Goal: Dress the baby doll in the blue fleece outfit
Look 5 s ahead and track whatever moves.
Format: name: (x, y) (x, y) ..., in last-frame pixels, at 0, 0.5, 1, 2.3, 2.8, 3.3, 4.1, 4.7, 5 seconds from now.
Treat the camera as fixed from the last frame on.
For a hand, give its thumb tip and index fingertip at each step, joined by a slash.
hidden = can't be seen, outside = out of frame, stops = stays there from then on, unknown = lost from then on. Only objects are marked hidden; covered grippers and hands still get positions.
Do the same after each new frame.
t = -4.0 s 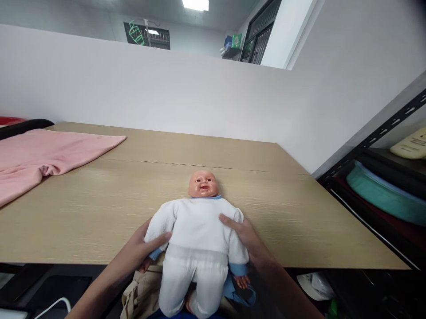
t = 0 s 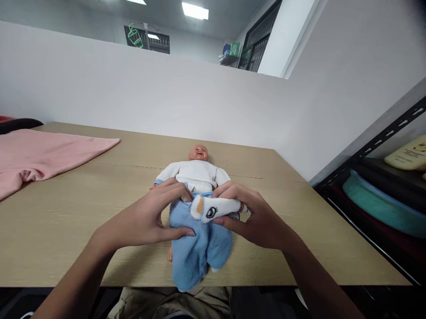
blue fleece overalls: (198, 232) (198, 236) (193, 241) (195, 234) (184, 248) (182, 254) (187, 236) (191, 231) (196, 235)
left hand: (193, 229)/(190, 205) (190, 217)/(191, 199) (182, 207)/(191, 195) (180, 241)/(183, 237) (169, 237)/(169, 227) (165, 251)/(172, 230) (167, 228)/(169, 219) (162, 213)/(166, 216) (174, 221)/(179, 195)
right hand: (212, 223)/(218, 212) (204, 244)/(214, 228) (199, 241)/(193, 225) unknown

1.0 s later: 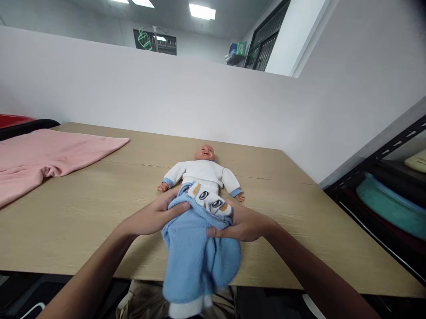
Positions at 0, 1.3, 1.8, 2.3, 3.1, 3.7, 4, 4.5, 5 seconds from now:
blue fleece overalls: (201, 239) (202, 233) (191, 245) (188, 252) (193, 233) (197, 229) (202, 233) stops
left hand: (191, 206)/(199, 194) (189, 238)/(191, 235) (177, 235)/(176, 225) (173, 248)/(180, 228) (175, 226)/(176, 217) (170, 211)/(173, 214) (182, 219)/(186, 194) (201, 217)/(203, 207) (203, 215)/(209, 208)

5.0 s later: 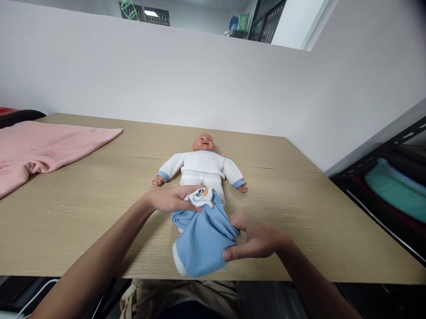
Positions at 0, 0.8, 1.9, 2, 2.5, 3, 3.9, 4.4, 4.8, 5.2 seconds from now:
blue fleece overalls: (205, 230) (208, 224) (215, 238) (215, 237) (213, 219) (203, 219) (201, 204) (203, 189) (205, 184) (205, 186)
left hand: (203, 212)/(209, 203) (186, 231)/(202, 228) (201, 236)/(207, 225) (206, 237)/(210, 222) (207, 218)/(204, 222) (193, 231)/(197, 202) (182, 195)/(180, 193) (191, 170)/(186, 170) (191, 168)/(190, 173) (184, 173)/(183, 176)
right hand: (224, 263)/(228, 252) (220, 242)/(211, 239) (226, 255)/(223, 231) (223, 255)/(223, 227) (229, 228)/(226, 220) (231, 209)/(231, 213) (220, 189)/(221, 189) (222, 169)/(223, 173) (221, 169)/(222, 173) (227, 174)/(226, 176)

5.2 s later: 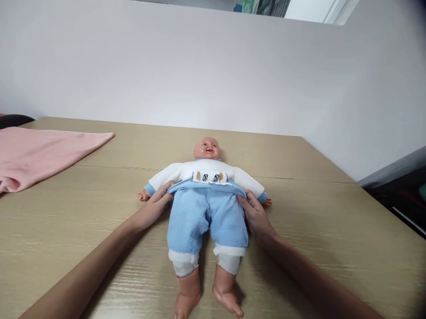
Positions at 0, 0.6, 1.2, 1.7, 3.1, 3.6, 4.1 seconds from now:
blue fleece overalls: (208, 209) (209, 220) (207, 213) (205, 209) (201, 202) (198, 204) (202, 208)
left hand: (179, 192)/(178, 196) (178, 189)/(178, 194) (185, 183)/(184, 185) (186, 185)/(187, 185) (176, 169)/(176, 169) (166, 180)/(168, 176) (170, 162)/(171, 167)
right hand: (236, 194)/(234, 194) (234, 201)/(234, 200) (230, 193)/(227, 189) (229, 190)/(230, 192) (171, 172)/(167, 172) (187, 163)/(172, 159) (181, 169)/(184, 166)

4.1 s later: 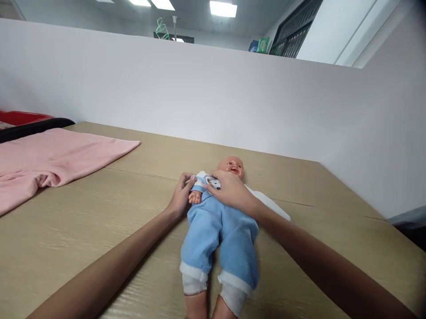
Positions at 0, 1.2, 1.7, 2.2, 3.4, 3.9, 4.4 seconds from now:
baby doll in white clothes: (224, 204) (227, 201) (227, 201) (227, 201) (229, 205) (232, 203) (237, 202)
blue fleece overalls: (222, 226) (226, 224) (228, 228) (230, 227) (227, 233) (230, 233) (233, 232)
left hand: (196, 176)/(194, 180) (213, 174)/(210, 177) unknown
right hand: (204, 184)/(206, 181) (217, 173)/(219, 175) (220, 180)/(223, 180) (222, 179)/(225, 182) (286, 232)/(283, 216) (267, 209)/(276, 201) (266, 218)/(261, 216)

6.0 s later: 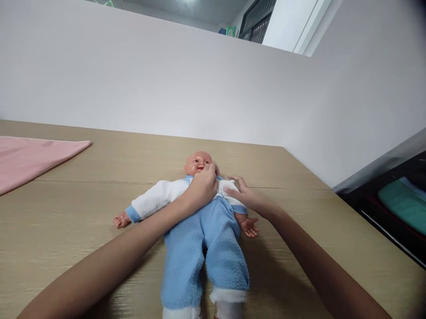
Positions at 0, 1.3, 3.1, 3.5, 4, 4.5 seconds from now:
baby doll in white clothes: hidden (200, 204) (182, 193) (168, 193) (163, 193) hidden
blue fleece overalls: (203, 232) (202, 233) (183, 225) (157, 226) (150, 227) (147, 227)
left hand: (211, 179)/(218, 176) (221, 178)/(219, 176) (161, 164)/(162, 164) (146, 167)/(152, 169) (143, 165)/(148, 169) unknown

